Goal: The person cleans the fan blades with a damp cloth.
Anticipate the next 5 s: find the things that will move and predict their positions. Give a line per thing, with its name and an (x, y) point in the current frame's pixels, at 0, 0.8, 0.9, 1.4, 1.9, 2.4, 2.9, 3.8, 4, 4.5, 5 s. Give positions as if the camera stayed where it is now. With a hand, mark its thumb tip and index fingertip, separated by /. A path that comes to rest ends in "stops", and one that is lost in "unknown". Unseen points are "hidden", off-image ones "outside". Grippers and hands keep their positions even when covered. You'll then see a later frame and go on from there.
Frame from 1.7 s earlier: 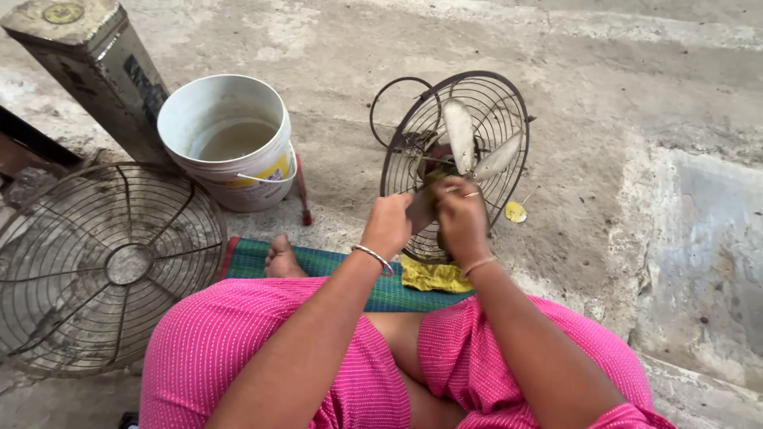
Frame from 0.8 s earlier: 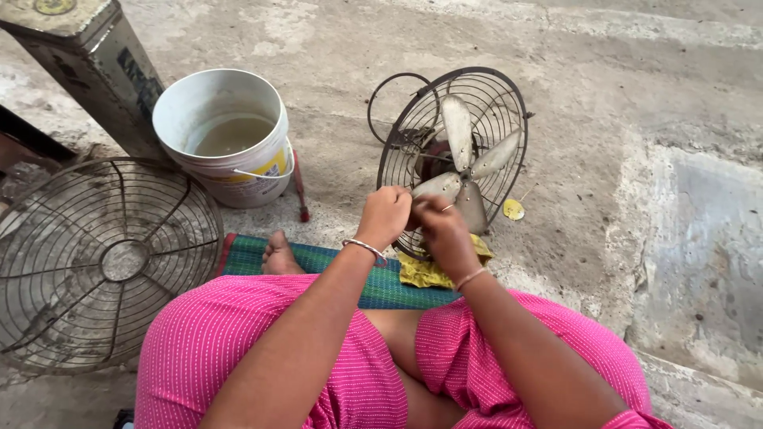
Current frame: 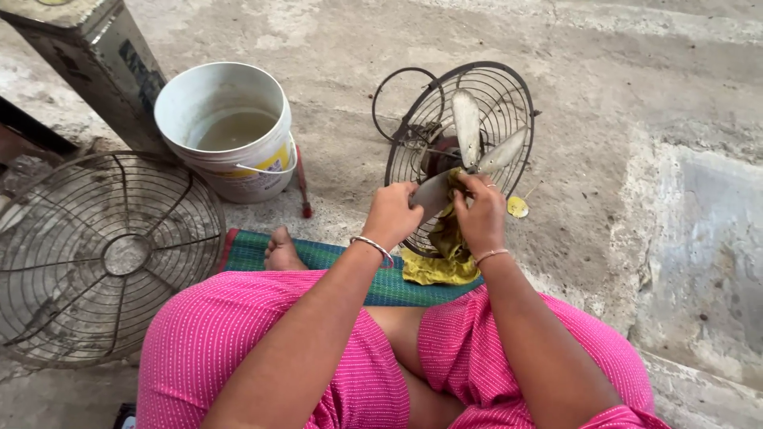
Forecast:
damp olive-yellow cloth: (448, 222) (425, 215) (445, 229) (450, 225) (442, 226) (442, 226) (448, 222) (423, 209) (440, 222) (422, 212) (423, 224)
right hand: (455, 191)/(458, 177) (430, 222)/(432, 214) (453, 203)/(454, 196) (463, 194)/(467, 190) (449, 207)/(454, 202) (445, 212)/(449, 202) (459, 189)/(459, 173) (427, 220)/(423, 196) (450, 199)/(451, 176) (427, 209)/(427, 197) (417, 215)/(419, 204)

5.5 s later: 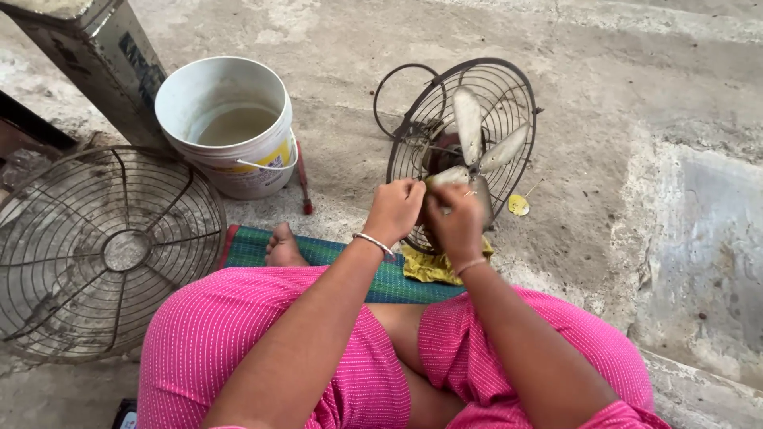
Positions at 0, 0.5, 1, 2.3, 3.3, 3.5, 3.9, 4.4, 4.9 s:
damp olive-yellow cloth: (429, 217) (418, 232) (421, 227) (425, 226) (415, 224) (446, 223) (448, 223) (445, 222) (437, 229)
right hand: (430, 198)/(431, 186) (412, 229)/(416, 221) (417, 218)/(419, 207) (421, 233)/(420, 220) (412, 221)/(413, 202) (457, 188)/(465, 174) (460, 191)/(463, 176) (457, 195)/(458, 177) (443, 200)/(439, 186)

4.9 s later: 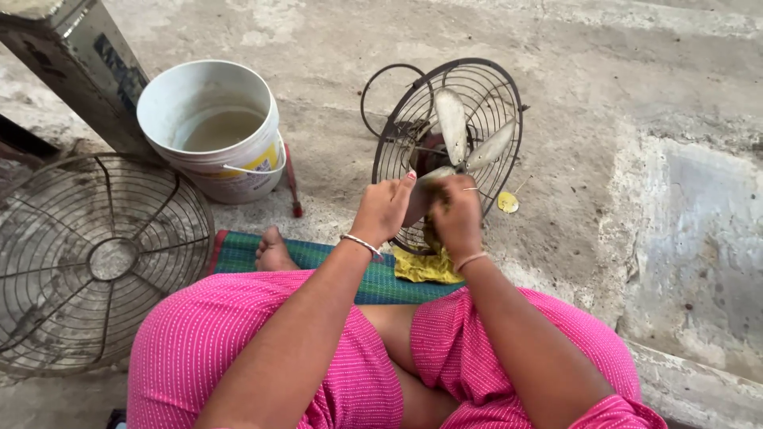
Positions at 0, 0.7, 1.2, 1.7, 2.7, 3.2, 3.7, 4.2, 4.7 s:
damp olive-yellow cloth: (433, 226) (447, 216) (438, 220) (425, 209) (428, 224) (441, 220) (464, 210) (450, 229) (421, 227)
left hand: (412, 173)/(403, 201) (417, 174)/(406, 204) (423, 177)/(411, 201) (419, 174)/(405, 201) (421, 176)/(409, 200) (423, 177)/(410, 202) (426, 196)/(421, 166) (414, 225)/(405, 187) (397, 198)/(413, 166)
right hand: (439, 198)/(434, 184) (461, 188)/(465, 173) (444, 195)/(445, 176) (432, 205)/(431, 190) (431, 201)/(428, 185) (446, 185)/(447, 172) (488, 176)/(488, 161) (458, 219)/(455, 205) (440, 207)/(428, 194)

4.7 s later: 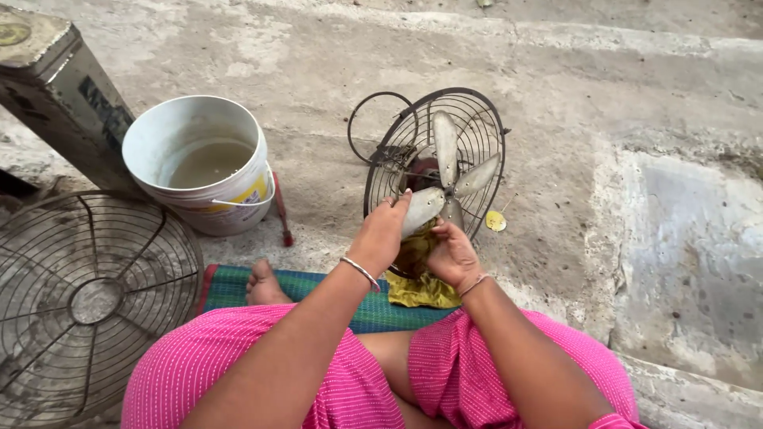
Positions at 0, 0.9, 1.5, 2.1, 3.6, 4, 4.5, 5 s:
damp olive-yellow cloth: (417, 248) (407, 256) (410, 254) (414, 254) (416, 258) (415, 257) (464, 248) (422, 236)
left hand: (393, 222)/(407, 189) (386, 225)/(411, 196) (386, 228)/(410, 198) (390, 227)/(413, 197) (394, 233)/(414, 198) (393, 232)/(413, 199) (404, 233)/(413, 197) (427, 202)/(426, 194)
right hand: (435, 227)/(423, 214) (410, 240)/(400, 221) (417, 236)/(408, 216) (420, 224)/(414, 203) (434, 230)/(425, 209) (438, 215)/(423, 206) (474, 216)/(462, 206) (444, 224)/(437, 193)

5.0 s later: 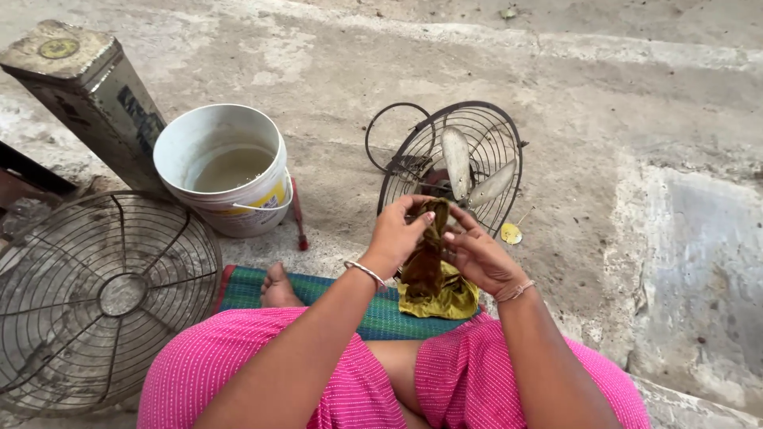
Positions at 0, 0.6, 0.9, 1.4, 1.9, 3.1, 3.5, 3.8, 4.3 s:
damp olive-yellow cloth: (427, 247) (450, 247) (464, 233) (463, 245) (457, 244) (458, 243) (449, 237) (469, 238) (451, 248)
left hand: (433, 213)/(433, 205) (417, 211)/(418, 200) (412, 239)/(411, 218) (409, 237)/(414, 192) (412, 246)/(412, 186) (412, 235)/(417, 180) (413, 235)/(418, 176) (409, 232)/(417, 176) (404, 229)/(412, 191)
right hand: (449, 236)/(443, 204) (479, 211)/(467, 209) (474, 208)/(472, 181) (445, 211)/(437, 208) (449, 222)/(453, 209) (452, 229)/(444, 219) (451, 206)/(441, 201) (495, 220)/(486, 211) (476, 224)/(451, 224)

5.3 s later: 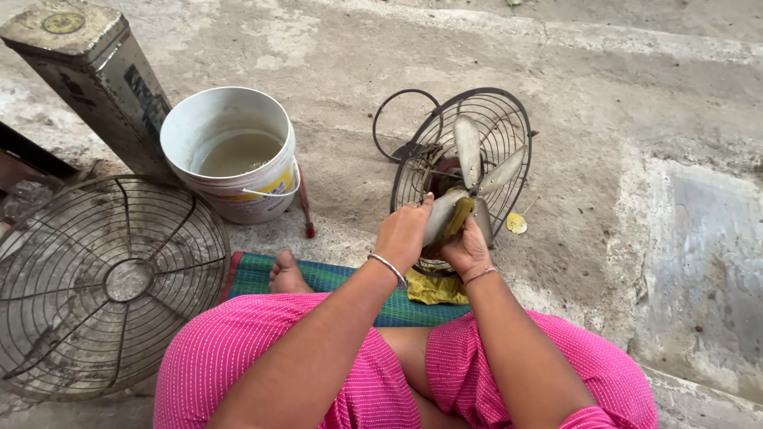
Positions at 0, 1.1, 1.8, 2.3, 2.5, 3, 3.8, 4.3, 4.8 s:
right hand: (464, 204)/(439, 198) (462, 200)/(434, 201) (463, 209)/(450, 203) (450, 214)/(431, 216) (468, 206)/(458, 202) (450, 213)/(437, 214) (472, 197)/(453, 193) (461, 202)/(439, 196) (462, 205)/(437, 203)

